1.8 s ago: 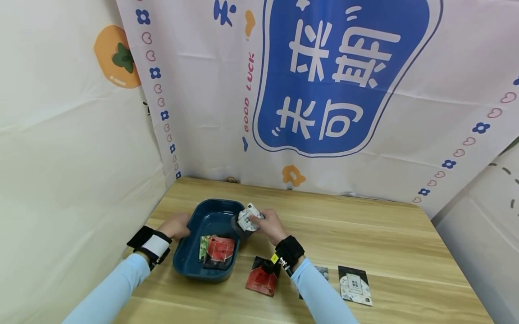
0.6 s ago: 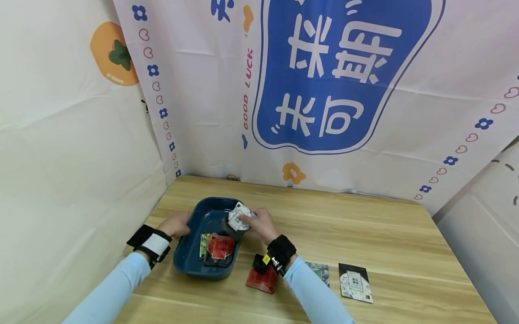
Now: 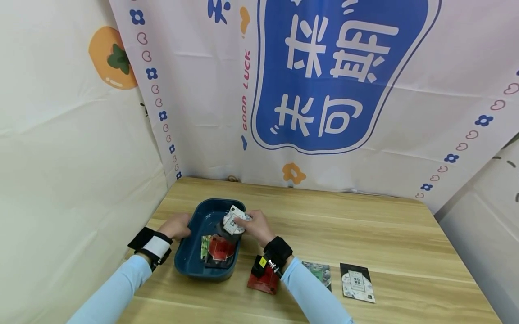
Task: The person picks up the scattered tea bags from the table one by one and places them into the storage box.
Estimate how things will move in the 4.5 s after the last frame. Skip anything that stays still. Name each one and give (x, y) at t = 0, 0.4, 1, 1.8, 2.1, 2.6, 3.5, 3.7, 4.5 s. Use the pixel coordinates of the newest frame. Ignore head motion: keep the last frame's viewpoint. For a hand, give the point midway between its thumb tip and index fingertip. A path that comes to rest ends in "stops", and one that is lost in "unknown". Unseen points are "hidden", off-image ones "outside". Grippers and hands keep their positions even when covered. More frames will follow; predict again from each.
white and black tea bag: (232, 223) (229, 223) (221, 228) (210, 234) stops
red and black tea bag: (264, 279) (264, 279) (264, 279) (264, 279) (264, 279) (262, 271) (269, 240) (269, 228) (257, 221)
right hand: (228, 219) (226, 220) (216, 221) (244, 222) (253, 241) (258, 267) (262, 243) (261, 230) (249, 223)

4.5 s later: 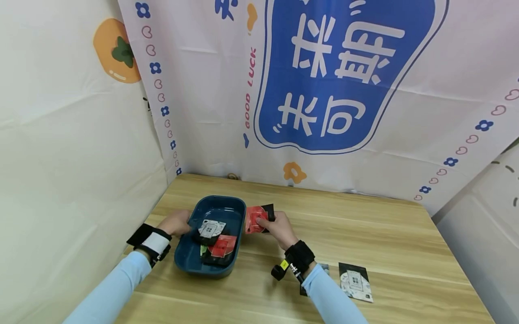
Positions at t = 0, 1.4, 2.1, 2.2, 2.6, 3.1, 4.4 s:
red and black tea bag: (259, 219) (246, 221) (242, 220) (242, 221) (240, 221) (236, 221) (222, 230)
right hand: (250, 221) (239, 222) (236, 222) (237, 223) (236, 223) (233, 222) (220, 226)

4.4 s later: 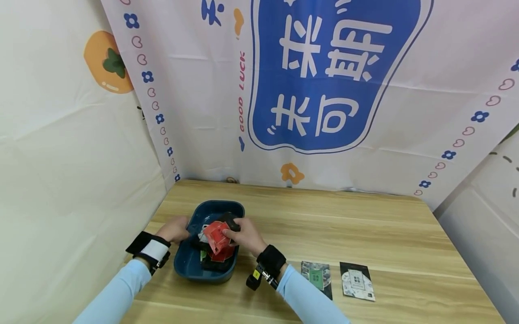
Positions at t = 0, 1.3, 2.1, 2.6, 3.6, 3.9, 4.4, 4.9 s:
red and black tea bag: (220, 234) (216, 247) stops
green patterned tea bag: (317, 278) (317, 278) (315, 275) (313, 275) (304, 250) (302, 249) (295, 246) (289, 245)
right hand: (217, 231) (274, 237) (305, 266) (304, 270) (299, 250) (296, 249) (290, 246) (284, 245)

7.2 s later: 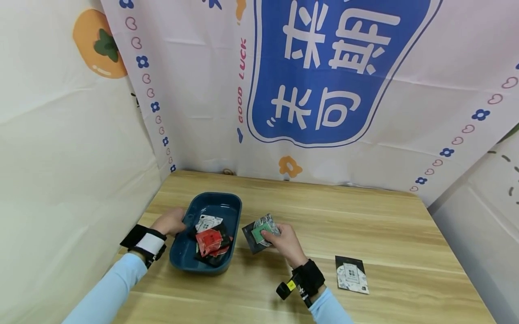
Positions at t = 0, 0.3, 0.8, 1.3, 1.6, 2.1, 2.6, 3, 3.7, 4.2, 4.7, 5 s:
green patterned tea bag: (261, 234) (260, 233) (254, 231) (250, 231) (244, 230) (231, 229) (224, 232) (215, 235) (209, 254) stops
right hand: (255, 231) (256, 230) (250, 229) (246, 229) (240, 227) (228, 226) (221, 227) (213, 232) (228, 232) (257, 236) (287, 249) (307, 251)

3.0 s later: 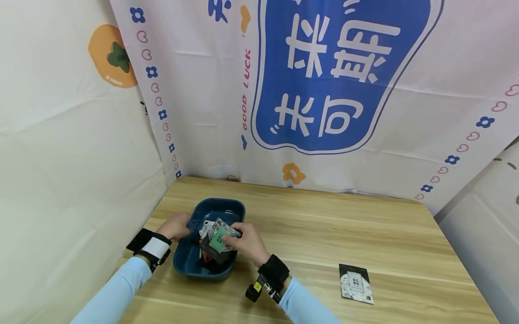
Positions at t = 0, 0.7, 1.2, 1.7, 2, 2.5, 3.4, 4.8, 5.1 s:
green patterned tea bag: (219, 239) (212, 259) stops
white and black tea bag: (355, 283) (355, 283) (355, 283) (355, 283) (355, 283) (351, 277) (348, 279) (319, 259) (315, 259)
right hand: (217, 236) (231, 236) (260, 241) (290, 254) (310, 257) (338, 266) (342, 273) (314, 256) (311, 256)

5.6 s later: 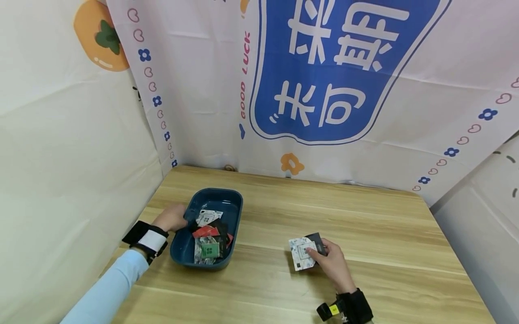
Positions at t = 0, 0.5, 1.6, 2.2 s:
white and black tea bag: (307, 251) (301, 248) (287, 247) (275, 245)
right hand: (300, 246) (295, 243) (280, 243) (269, 241)

